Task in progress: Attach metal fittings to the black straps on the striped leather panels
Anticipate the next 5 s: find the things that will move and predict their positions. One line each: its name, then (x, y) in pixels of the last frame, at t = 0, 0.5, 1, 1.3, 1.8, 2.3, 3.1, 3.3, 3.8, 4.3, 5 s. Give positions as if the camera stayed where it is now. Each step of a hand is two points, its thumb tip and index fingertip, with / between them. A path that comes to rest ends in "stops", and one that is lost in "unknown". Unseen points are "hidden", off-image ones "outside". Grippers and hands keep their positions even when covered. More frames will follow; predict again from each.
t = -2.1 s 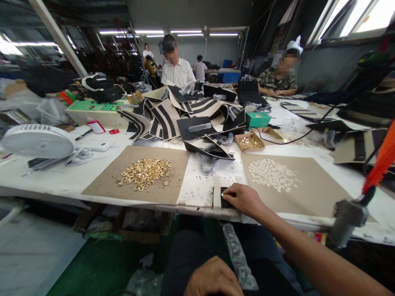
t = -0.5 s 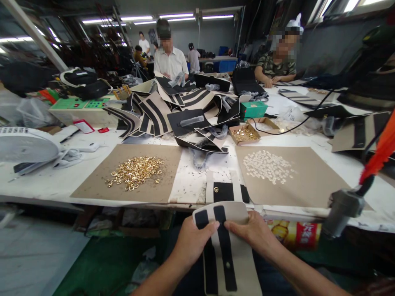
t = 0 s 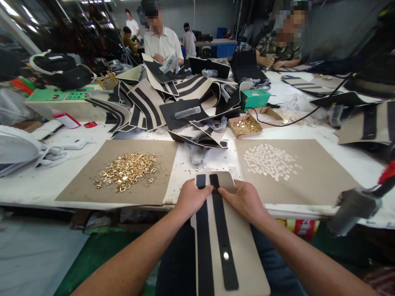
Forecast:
small pale backing plate: hidden hidden hidden hidden hidden (246, 167) (237, 170) (216, 188) (214, 187) stops
left hand: (212, 187)/(211, 188) (211, 186)/(212, 187) (210, 186)/(207, 174) (217, 196)/(218, 183) (216, 198)/(215, 185) (218, 201)/(215, 187) stops
right hand: (221, 188)/(224, 191) (220, 188)/(224, 187) (220, 188)/(223, 183) (220, 187)/(222, 183) (251, 171)/(249, 172) (250, 171)/(249, 171) (240, 172)/(240, 176) (222, 189)/(221, 193) (217, 189)/(217, 193) (214, 192)/(212, 193) (216, 190)/(214, 193)

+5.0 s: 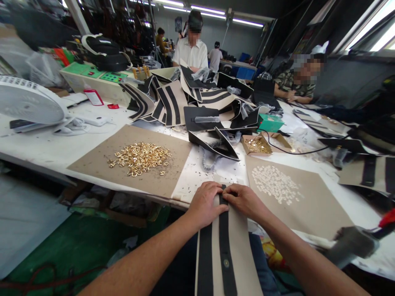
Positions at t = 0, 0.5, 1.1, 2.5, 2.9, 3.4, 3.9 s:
gray electric screwdriver: (351, 245) (351, 245) (351, 245) (254, 166) (251, 167) (241, 172) (237, 164)
right hand: (226, 195)/(223, 198) (224, 195)/(225, 198) (265, 206)/(262, 199) (230, 170)/(232, 178) (227, 172)/(231, 181) (220, 181)/(226, 184) (219, 172)/(227, 181)

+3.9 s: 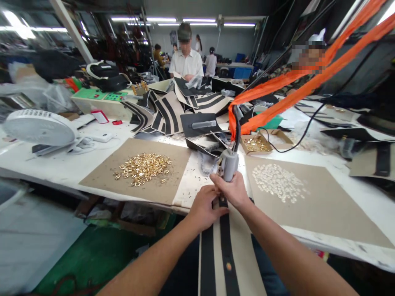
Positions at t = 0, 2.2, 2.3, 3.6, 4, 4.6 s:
beige leather panel with black straps: (221, 145) (221, 145) (221, 145) (188, 257) (185, 260) (192, 270)
gray electric screwdriver: (229, 167) (294, 208) stops
small gold metal fitting: hidden hidden hidden hidden (160, 183) (215, 181)
left hand: (229, 211)/(227, 194) (213, 185)/(211, 185) (213, 185)/(211, 185) (181, 243)/(191, 232) (169, 262)/(182, 254) (182, 249)/(192, 243)
right hand: (212, 176)/(221, 184) (325, 237)/(313, 232) (316, 234)/(304, 229) outside (159, 187)/(157, 183) (215, 182)/(213, 184)

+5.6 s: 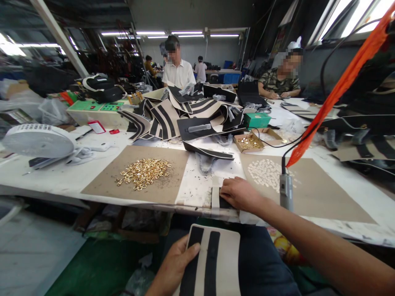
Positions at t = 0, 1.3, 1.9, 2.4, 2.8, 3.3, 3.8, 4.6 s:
beige leather panel with black straps: (210, 265) (210, 262) (227, 249) (231, 227) (229, 217) (226, 209) (228, 206) (227, 219)
left hand: (201, 243)/(206, 236) (201, 221)/(204, 214) (221, 222)/(220, 220) (220, 193)/(218, 196) (220, 190)/(220, 192) (219, 190)/(220, 188) (217, 189)/(216, 170) (220, 196)/(221, 188)
right hand: (222, 195)/(225, 198) (233, 194)/(231, 184) (226, 219)/(224, 217) (228, 190)/(230, 194) (228, 191)/(231, 193) (227, 191)/(231, 194) (228, 191)/(229, 190) (259, 182)/(257, 179)

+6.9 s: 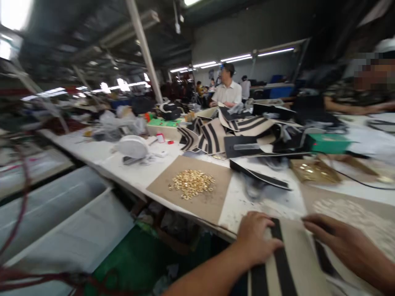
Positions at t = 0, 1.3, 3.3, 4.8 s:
beige leather panel with black straps: (287, 263) (292, 295) (291, 283) outside
gray electric screwdriver: (0, 0) (0, 0) (296, 198) outside
left hand: (290, 253)/(281, 229) (281, 237)/(282, 225) (283, 233)/(281, 221) (255, 275)/(277, 265)
right hand: (298, 223)/(296, 227) (374, 256)/(382, 243) (272, 208)/(278, 211) outside

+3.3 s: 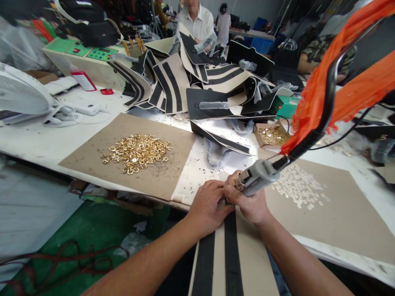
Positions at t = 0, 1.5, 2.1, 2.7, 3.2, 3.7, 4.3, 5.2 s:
beige leather panel with black straps: (231, 253) (238, 268) (195, 211) outside (181, 293) (165, 255) (188, 270) (202, 276)
gray electric screwdriver: (256, 178) outside (357, 266) stops
small gold metal fitting: hidden hidden hidden hidden hidden (166, 162) (230, 196) (231, 197)
small pale backing plate: hidden (236, 205) hidden hidden hidden (176, 288) outside outside
left hand: (233, 205)/(233, 193) (197, 259)/(221, 245) (196, 247)/(195, 214) outside/(161, 267) unknown
right hand: (226, 188)/(232, 189) (368, 277)/(382, 263) outside unknown

